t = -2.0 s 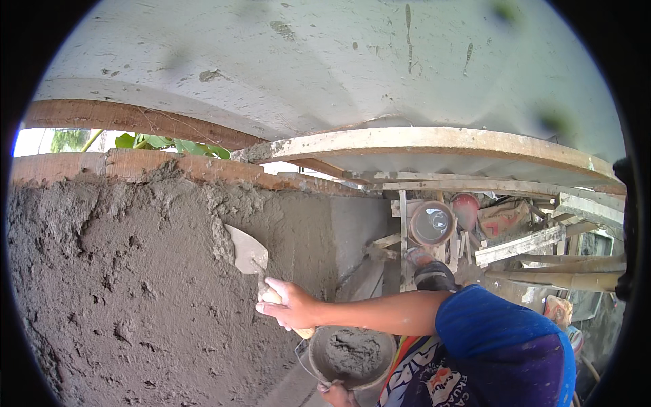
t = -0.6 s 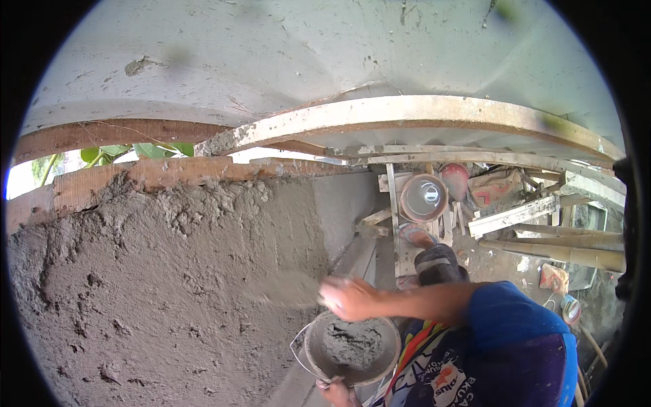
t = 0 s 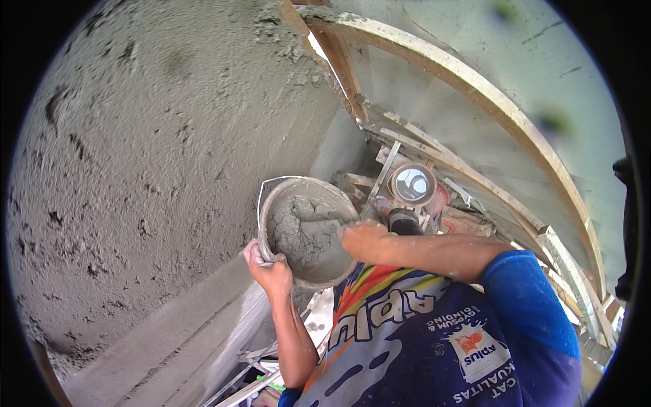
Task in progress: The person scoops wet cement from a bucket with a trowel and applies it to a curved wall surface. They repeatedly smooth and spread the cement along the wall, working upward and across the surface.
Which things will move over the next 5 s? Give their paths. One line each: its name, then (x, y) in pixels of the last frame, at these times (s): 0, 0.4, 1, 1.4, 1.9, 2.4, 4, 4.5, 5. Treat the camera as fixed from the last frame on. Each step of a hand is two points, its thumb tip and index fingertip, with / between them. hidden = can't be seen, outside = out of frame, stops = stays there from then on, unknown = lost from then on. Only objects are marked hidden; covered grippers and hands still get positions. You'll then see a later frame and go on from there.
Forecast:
steel trowel with wooden handle: (334, 226) (356, 223) (360, 198) (351, 253) (342, 238) hidden (379, 215) (348, 255) (278, 165)
cement bucket with wire handle: (308, 232) (317, 222) (314, 220) (323, 221) (301, 227) (285, 219) (319, 218) (319, 214) (304, 228)
left hand: (279, 258)/(264, 242) (288, 247)/(275, 229) (283, 245)/(269, 226) (289, 250)/(272, 228) (279, 256)/(262, 242) (272, 264)/(268, 261) (275, 246)/(258, 224) (276, 242)/(256, 220) (278, 251)/(266, 244)
right hand: (353, 243)/(352, 236) (378, 251)/(388, 247) (398, 231)/(394, 224) (363, 277)/(369, 271) (362, 248)/(352, 258) unknown

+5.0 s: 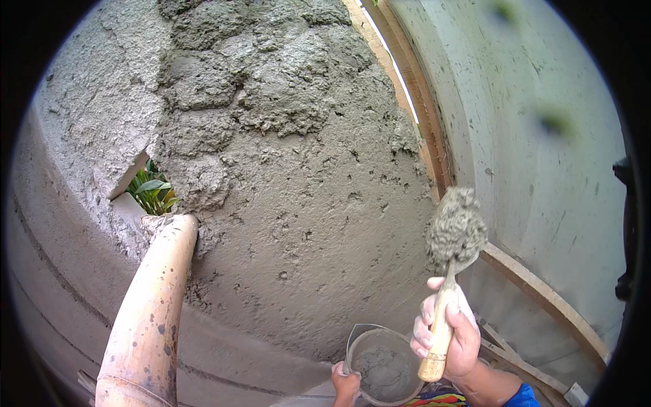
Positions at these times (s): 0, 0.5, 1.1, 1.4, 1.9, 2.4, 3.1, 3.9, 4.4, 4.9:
steel trowel with wooden handle: (451, 273) (282, 152) (399, 362) (415, 364) (431, 349) (447, 364) (440, 314) (352, 201) (410, 347) (426, 364)
cement bucket with wire handle: (384, 366) (370, 377) (381, 369) (395, 364) (414, 347) (429, 341) (397, 350) (373, 358) (395, 357) (412, 345)
left hand: (357, 373)/(351, 365) (342, 388)/(340, 376) (354, 377)/(347, 365) (368, 369)/(364, 358) (386, 352)/(380, 337) (399, 350)/(398, 331) (365, 359)/(357, 343) (333, 381)/(331, 376) (364, 367)/(358, 355) (378, 354)/(376, 337)
right hand: (455, 303)/(434, 283) (288, 194)/(291, 164) (409, 380)/(409, 378) (427, 375)/(426, 374) (446, 368)/(447, 368) (446, 377)/(450, 380) (455, 323)/(430, 325) (370, 237)/(364, 213) (419, 365)/(420, 362) (442, 382)/(443, 380)

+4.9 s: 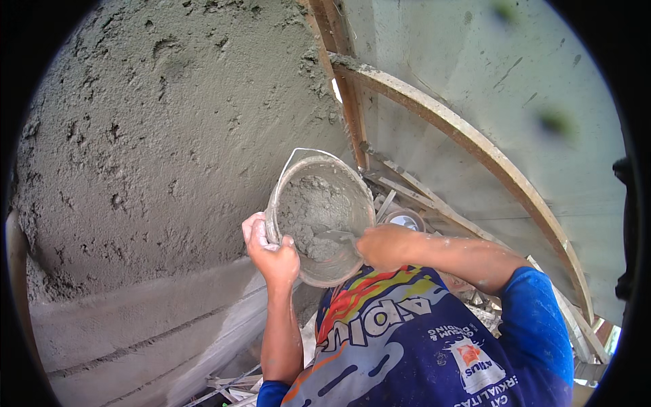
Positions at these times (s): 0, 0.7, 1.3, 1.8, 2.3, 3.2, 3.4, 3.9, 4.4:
steel trowel with wooden handle: (348, 238) (339, 246) outside (174, 238) (321, 215) (314, 242) (333, 240) (324, 258) (334, 218)
cement bucket with wire handle: (321, 220) (313, 217) (280, 245) (287, 244) (296, 243) (295, 242) (292, 245) (303, 229) (301, 224)
left hand: (283, 241)/(271, 222) (272, 244)/(254, 219) (247, 280)/(246, 275) (249, 285)/(250, 281) (268, 269)/(255, 258) (276, 257)/(259, 244) (273, 261)/(254, 249) (275, 266)/(257, 245) (274, 255)/(256, 235)
right hand: (376, 258)/(377, 255) (359, 270)/(349, 267) outside (221, 230)/(194, 209) (344, 232)/(344, 226) (335, 258)/(338, 247) (350, 254)/(349, 243) (333, 269)/(345, 271) (361, 246)/(365, 234)

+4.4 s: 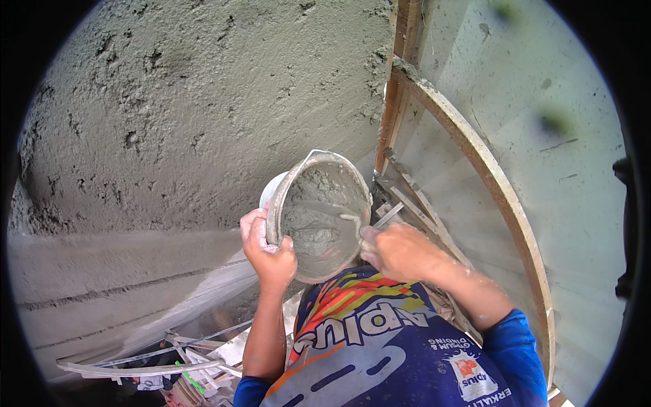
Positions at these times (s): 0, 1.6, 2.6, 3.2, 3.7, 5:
steel trowel with wooden handle: (351, 220) hidden (331, 217) (354, 236) (347, 242) (246, 212)
cement bucket with wire handle: (318, 217) hidden (314, 213) (323, 222) (310, 214) (262, 219)
left hand: (281, 239)/(270, 215) (247, 277)/(238, 269) (279, 240)/(270, 218) (279, 243)/(273, 213) (266, 239)/(246, 213) (249, 268)/(241, 261)

